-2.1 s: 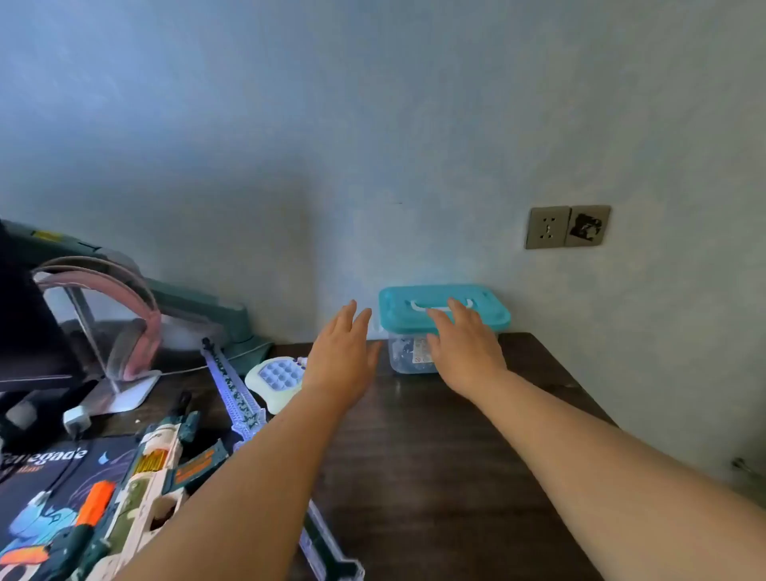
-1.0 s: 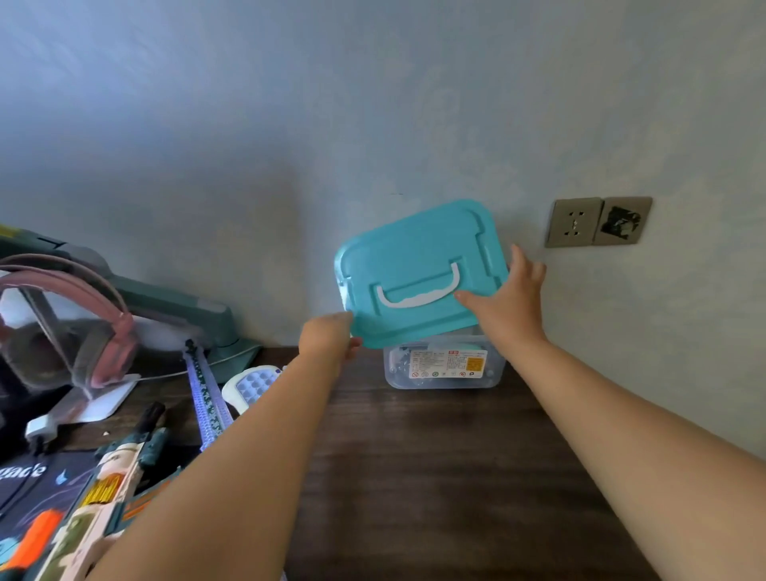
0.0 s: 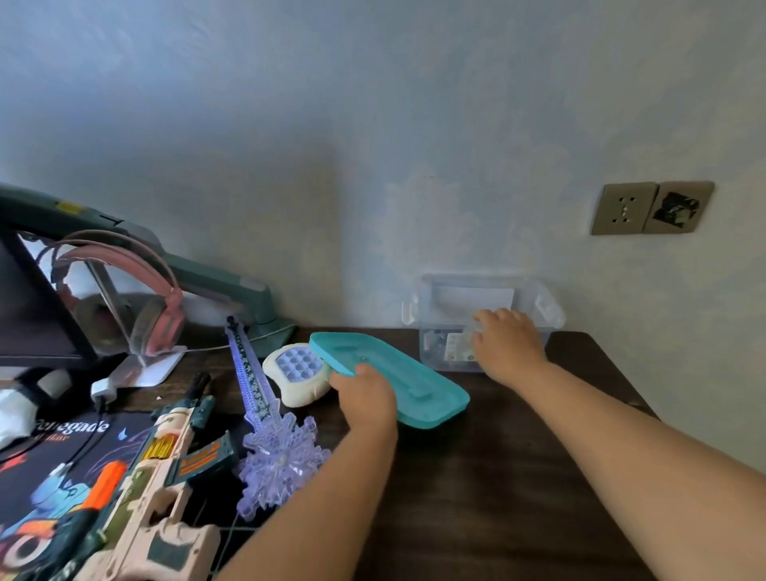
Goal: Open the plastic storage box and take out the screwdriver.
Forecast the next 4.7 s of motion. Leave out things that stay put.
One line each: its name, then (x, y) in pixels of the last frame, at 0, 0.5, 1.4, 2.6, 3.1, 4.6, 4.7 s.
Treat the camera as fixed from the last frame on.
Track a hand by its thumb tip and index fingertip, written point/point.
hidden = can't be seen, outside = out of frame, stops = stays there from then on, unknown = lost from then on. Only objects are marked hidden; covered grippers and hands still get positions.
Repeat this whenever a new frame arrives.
teal plastic box lid: (390, 379) (432, 410) (502, 425) (502, 425) (502, 425) (520, 422) (519, 424)
clear plastic storage box: (481, 321) (481, 321) (501, 316) (505, 317) (504, 313) (493, 326) (493, 326)
clear capsule case with green cap: hidden hidden hidden (523, 435) (523, 435) (552, 433) (553, 440)
left hand: (362, 375)/(352, 376) (466, 423)/(468, 443) (447, 312)/(441, 323) (437, 344)/(425, 321) (436, 340)/(418, 320) (445, 412)/(452, 395) (439, 413)/(446, 391)
right hand: (478, 326)/(478, 315) (452, 409)/(439, 396) (497, 311)/(500, 311) (485, 326)/(483, 332) (436, 348)/(441, 350) (507, 425)/(524, 389) (507, 393)/(521, 369)

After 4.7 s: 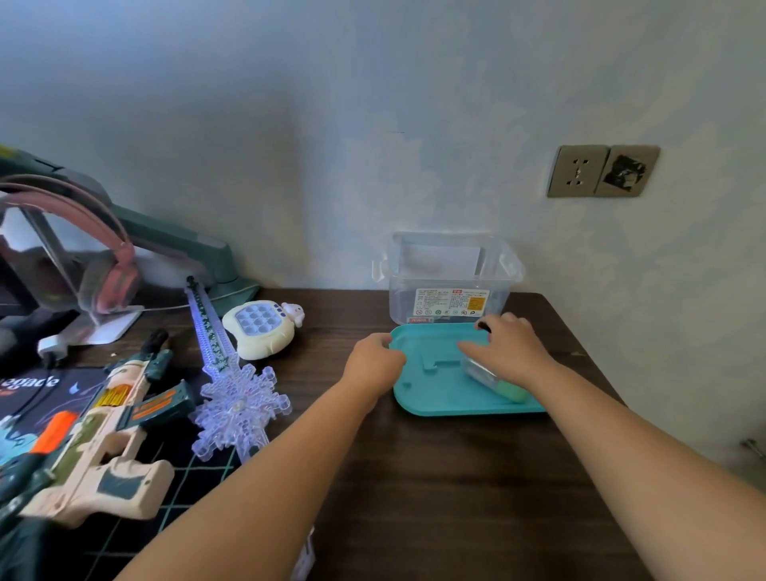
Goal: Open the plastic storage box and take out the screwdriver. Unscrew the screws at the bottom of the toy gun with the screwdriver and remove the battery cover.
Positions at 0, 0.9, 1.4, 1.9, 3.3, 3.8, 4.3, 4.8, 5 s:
small black screwdriver: (482, 326) (421, 403) (421, 403) (421, 403) (382, 347) (323, 384) (320, 398) stops
green and tan toy gun: (81, 441) (81, 441) (140, 440) (242, 312) (277, 321) (265, 328) (262, 329) stops
left hand: (394, 360)/(401, 341) (209, 378)/(217, 352) (101, 397)/(121, 369) (247, 357)/(253, 401) (294, 354)/(306, 346) (287, 356)/(296, 355) (284, 359)/(289, 356) stops
right hand: (458, 341)/(473, 321) (213, 407)/(204, 395) (111, 491)/(125, 482) (257, 384)/(265, 367) (383, 337)/(385, 330) (331, 376)/(331, 354) (322, 397)/(333, 374) (326, 396)/(333, 376) (330, 400)/(322, 384)

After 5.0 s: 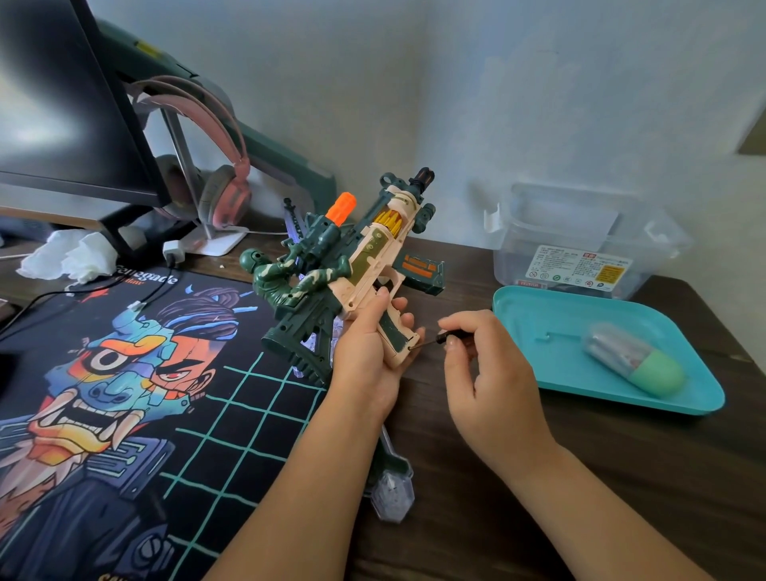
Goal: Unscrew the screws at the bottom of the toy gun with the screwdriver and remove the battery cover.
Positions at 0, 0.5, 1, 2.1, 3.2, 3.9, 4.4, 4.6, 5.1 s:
small black screwdriver: (444, 338) (441, 344) (445, 348) (448, 341) (452, 338) (459, 348) stops

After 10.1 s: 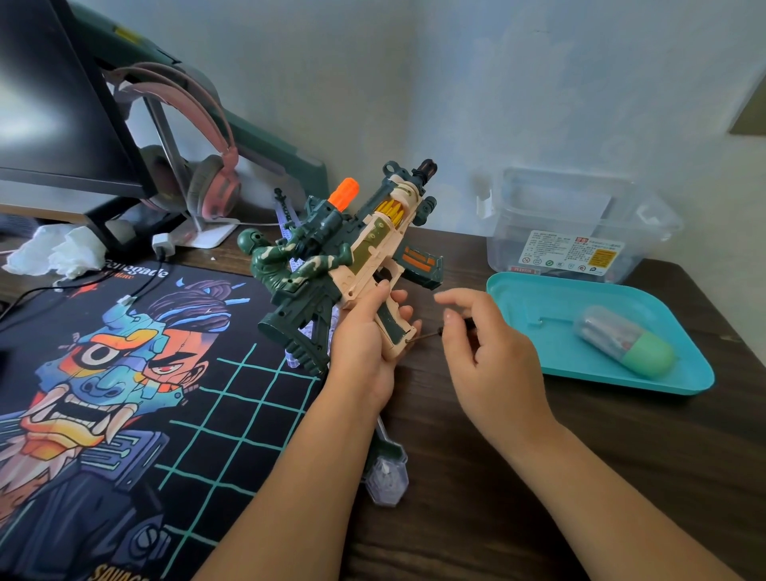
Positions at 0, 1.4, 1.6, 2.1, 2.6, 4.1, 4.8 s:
small black screwdriver: (449, 331) (454, 333) (451, 337) (455, 324) (361, 358) (357, 359) (298, 365)
green and tan toy gun: (356, 258) (354, 258) (353, 257) (336, 235) (325, 242) (248, 287) (183, 250)
left hand: (391, 284)/(391, 278) (392, 286)/(391, 278) (392, 285)/(390, 278) (377, 269)/(381, 264) (320, 296)/(330, 298) (252, 336)/(254, 343) (226, 294)/(225, 293)
right hand: (446, 315)/(436, 295) (439, 318)/(440, 293) (440, 313)/(441, 297) (444, 314)/(434, 306) (341, 340)/(328, 342) (333, 348)/(319, 348) (286, 364)/(292, 358)

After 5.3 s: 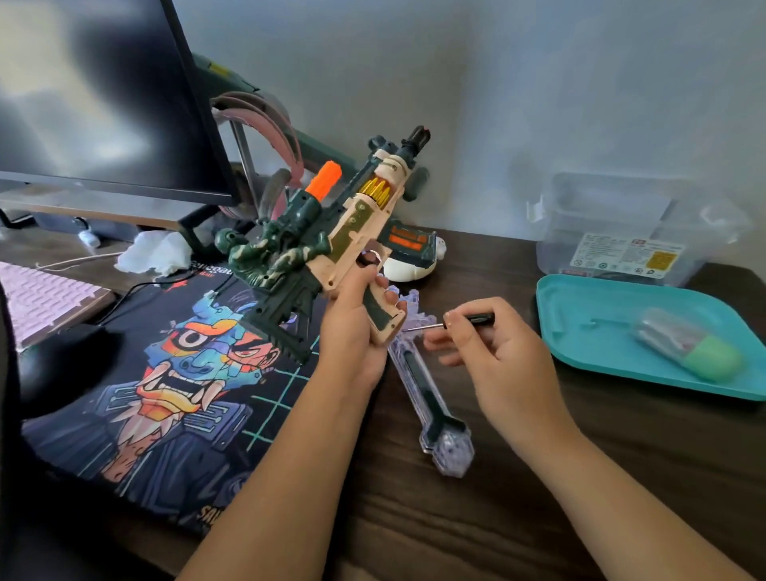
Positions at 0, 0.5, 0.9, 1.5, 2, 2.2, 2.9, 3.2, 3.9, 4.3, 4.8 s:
small black screwdriver: (455, 322) (464, 333) (465, 336) (463, 339) (462, 341) stops
green and tan toy gun: (340, 240) (356, 251) (355, 249) (356, 250) (355, 253) (357, 252) (357, 251) (361, 249) stops
left hand: (379, 269)/(379, 268) (396, 284)/(394, 284) (395, 285)/(393, 283) (396, 286)/(394, 280) (396, 286)/(394, 280) (396, 285)/(394, 280) (400, 288)/(397, 281) (404, 292)/(402, 285) (410, 295)/(408, 290) stops
right hand: (447, 319)/(442, 315) (456, 328)/(451, 327) (456, 332)/(452, 329) (458, 334)/(452, 331) (456, 337)/(452, 331) (456, 336)/(452, 331) (444, 343)/(437, 339) (451, 338)/(443, 316) (451, 331)/(447, 309) (455, 329)/(446, 314) (450, 330)/(443, 315)

